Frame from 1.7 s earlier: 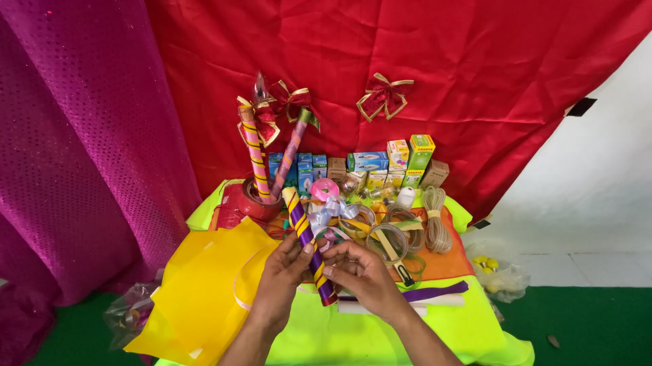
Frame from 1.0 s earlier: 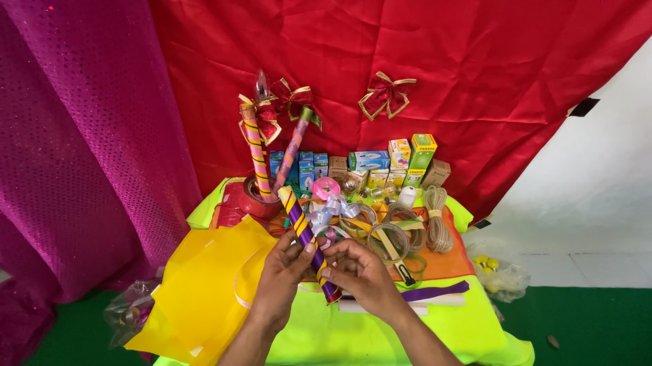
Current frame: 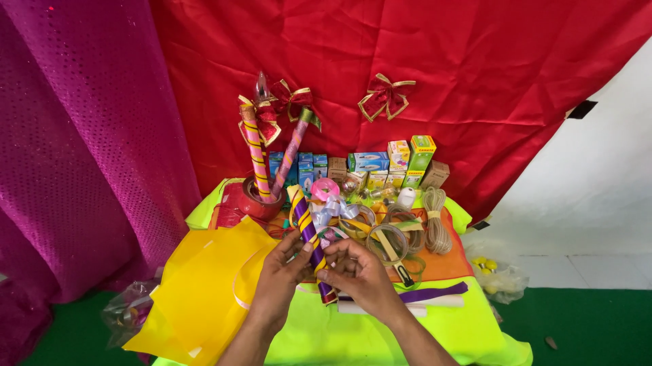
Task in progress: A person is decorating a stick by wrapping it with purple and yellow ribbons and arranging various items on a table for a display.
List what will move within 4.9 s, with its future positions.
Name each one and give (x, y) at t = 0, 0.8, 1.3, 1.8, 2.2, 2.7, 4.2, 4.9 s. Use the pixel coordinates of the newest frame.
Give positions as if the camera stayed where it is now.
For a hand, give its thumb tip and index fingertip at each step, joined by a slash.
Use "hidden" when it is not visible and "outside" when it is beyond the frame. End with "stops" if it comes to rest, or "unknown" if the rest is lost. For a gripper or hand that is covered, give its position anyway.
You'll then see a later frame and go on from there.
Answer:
purple stick with yellow spiral ribbon: (312, 244) (316, 257) (314, 252) (323, 248) (322, 253) (322, 255) (320, 275) (327, 263)
pink glitter ribbon: (330, 244) (330, 249) (328, 249) (341, 254) (341, 256) (342, 255) (350, 258) (353, 256)
left hand: (312, 245)/(316, 230) (312, 248)/(318, 238) (310, 241)/(312, 229) (326, 252)/(326, 233) (325, 257)/(328, 240) (327, 258)/(329, 226) (325, 260)/(334, 240) (331, 266)/(337, 241)
right hand: (320, 273)/(325, 258) (338, 252)/(339, 243) (335, 253)/(337, 241) (340, 252)/(340, 232) (340, 253)/(340, 241) (341, 254)/(341, 242) (352, 247)/(358, 226) (364, 236)/(369, 222)

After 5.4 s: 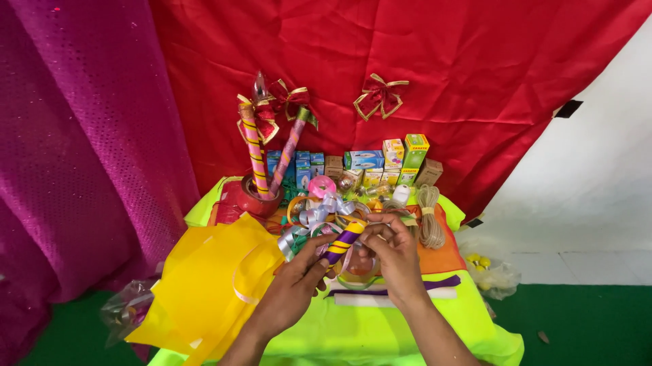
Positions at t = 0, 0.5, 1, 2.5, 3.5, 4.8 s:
purple stick with yellow spiral ribbon: (326, 260) (329, 269) (328, 257) (268, 253) (313, 259) (290, 240)
pink glitter ribbon: (352, 254) (363, 259) (356, 255) (321, 246) (344, 253) (330, 254)
left hand: (326, 259)/(338, 240) (342, 269)/(344, 250) (333, 261)/(335, 234) (273, 255)/(266, 238) (317, 272)/(316, 239) (313, 238)/(313, 224)
right hand: (366, 234)/(366, 220) (373, 239)/(373, 226) (369, 235)/(370, 226) (350, 244)/(348, 238) (349, 236)/(347, 218) (349, 236)/(349, 235)

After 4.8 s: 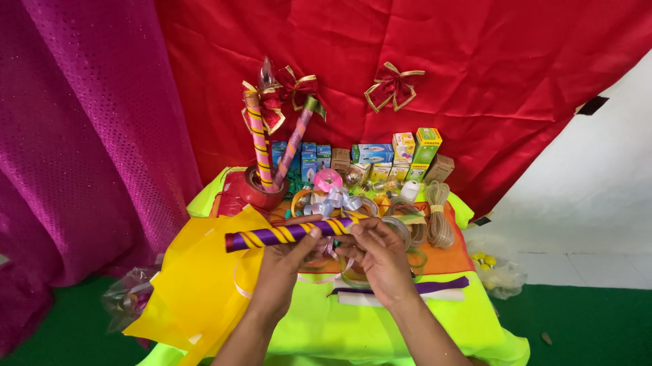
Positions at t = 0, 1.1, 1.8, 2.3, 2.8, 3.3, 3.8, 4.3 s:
purple stick with yellow spiral ribbon: (293, 233) (272, 230) (282, 234) (255, 226) (252, 226) (285, 240) (257, 229) (252, 229)
pink glitter ribbon: (334, 249) (356, 231) (343, 240) (344, 242) (356, 232) (336, 254) (331, 231) (352, 225)
left hand: (318, 232)/(318, 217) (281, 222)/(285, 240) (295, 227)/(312, 239) (272, 219)/(276, 229) (264, 220)/(274, 224) (296, 239)/(301, 250) (265, 220)/(273, 232) (259, 220)/(268, 217)
right hand: (355, 231)/(355, 230) (364, 224)/(363, 219) (347, 237)/(341, 229) (361, 248)/(355, 243) (359, 248)/(361, 208) (337, 272)/(322, 236) (369, 230)/(369, 220) (420, 211)/(424, 205)

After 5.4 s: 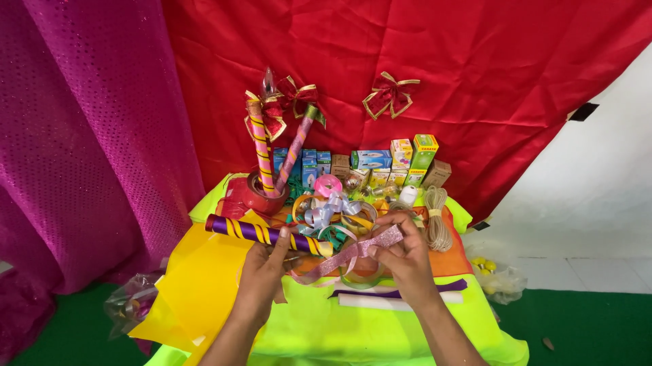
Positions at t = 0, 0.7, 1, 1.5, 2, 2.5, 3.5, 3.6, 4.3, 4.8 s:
purple stick with yellow spiral ribbon: (269, 236) (280, 238) (286, 239) (297, 261) (304, 306) (301, 309) (305, 301) (305, 302) (285, 281) (268, 288)
pink glitter ribbon: (346, 254) (334, 263) (339, 253) (358, 256) (348, 278) (343, 273) (342, 270) (342, 271) (324, 257) (341, 258)
left hand: (287, 230)/(301, 240) (317, 238)/(309, 226) (323, 239)/(313, 226) (321, 265)/(328, 235) (336, 281)/(344, 270) (336, 263)/(332, 275) (326, 252)/(322, 249) (326, 252)/(324, 252) (308, 240)/(303, 240) (280, 230)/(282, 230)
right hand: (371, 248)/(379, 226) (353, 244)/(351, 238) (346, 243)/(353, 235) (364, 250)/(363, 245) (346, 274)/(352, 269) (339, 273)/(342, 263) (340, 263)/(338, 255) (341, 261)/(339, 254) (329, 267)/(331, 252) (367, 241)/(356, 234)

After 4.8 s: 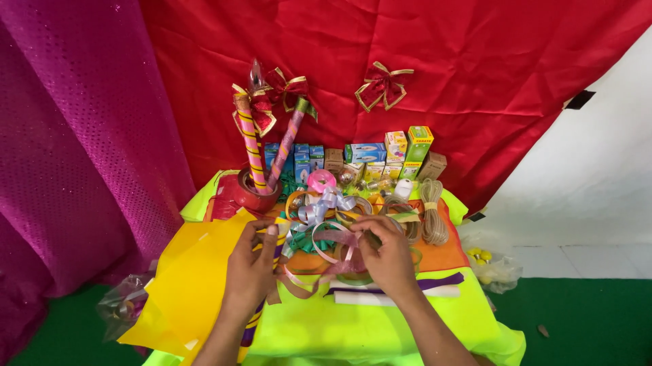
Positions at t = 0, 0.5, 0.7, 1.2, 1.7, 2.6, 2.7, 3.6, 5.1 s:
purple stick with yellow spiral ribbon: (263, 288) (298, 269) (295, 268) (309, 249) (319, 243) (304, 243) (298, 248) (267, 265) (363, 248)
pink glitter ribbon: (337, 254) (333, 251) (300, 283) stops
yellow plastic sheets: (197, 285) (197, 285) (197, 285) (224, 283) (221, 284) (224, 273) (225, 278) (220, 285) (196, 287)
narrow yellow strip: hidden (192, 365) (192, 365) (215, 343) (218, 342) (225, 340) (226, 343) hidden (313, 252)
left hand: (274, 228)/(276, 228) (271, 229)/(286, 221) (269, 228)/(282, 235) (201, 258)/(171, 239) (270, 269)/(280, 245) (203, 259)/(193, 237) (207, 259)/(202, 247) (192, 281)/(180, 246) (315, 234)/(305, 239)
right hand: (363, 236)/(351, 230) (307, 271)/(319, 261) (294, 286)/(303, 269) (305, 260)/(314, 245) (315, 252)/(324, 235) (298, 255)/(301, 235) (296, 260)/(297, 241) (265, 283)/(265, 266) (349, 253)/(344, 240)

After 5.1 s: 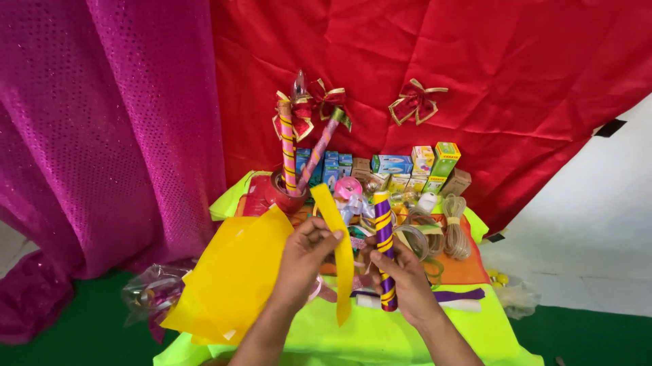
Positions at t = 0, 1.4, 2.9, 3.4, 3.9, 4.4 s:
purple stick with yellow spiral ribbon: (385, 251) (359, 250) (352, 257) (349, 251) (350, 257) (354, 264)
narrow yellow strip: (340, 249) (337, 272) (314, 274) (302, 284) (304, 291) (312, 302)
left hand: (341, 233)/(331, 237) (335, 238)/(330, 226) (310, 229)/(309, 209) (318, 239)/(312, 208) (325, 248)/(326, 230) (345, 263)/(352, 247)
right hand: (371, 254)/(367, 242) (338, 267)/(343, 251) (359, 256)/(345, 251) (349, 259)/(345, 241) (350, 267)/(349, 248) (356, 268)/(348, 250)

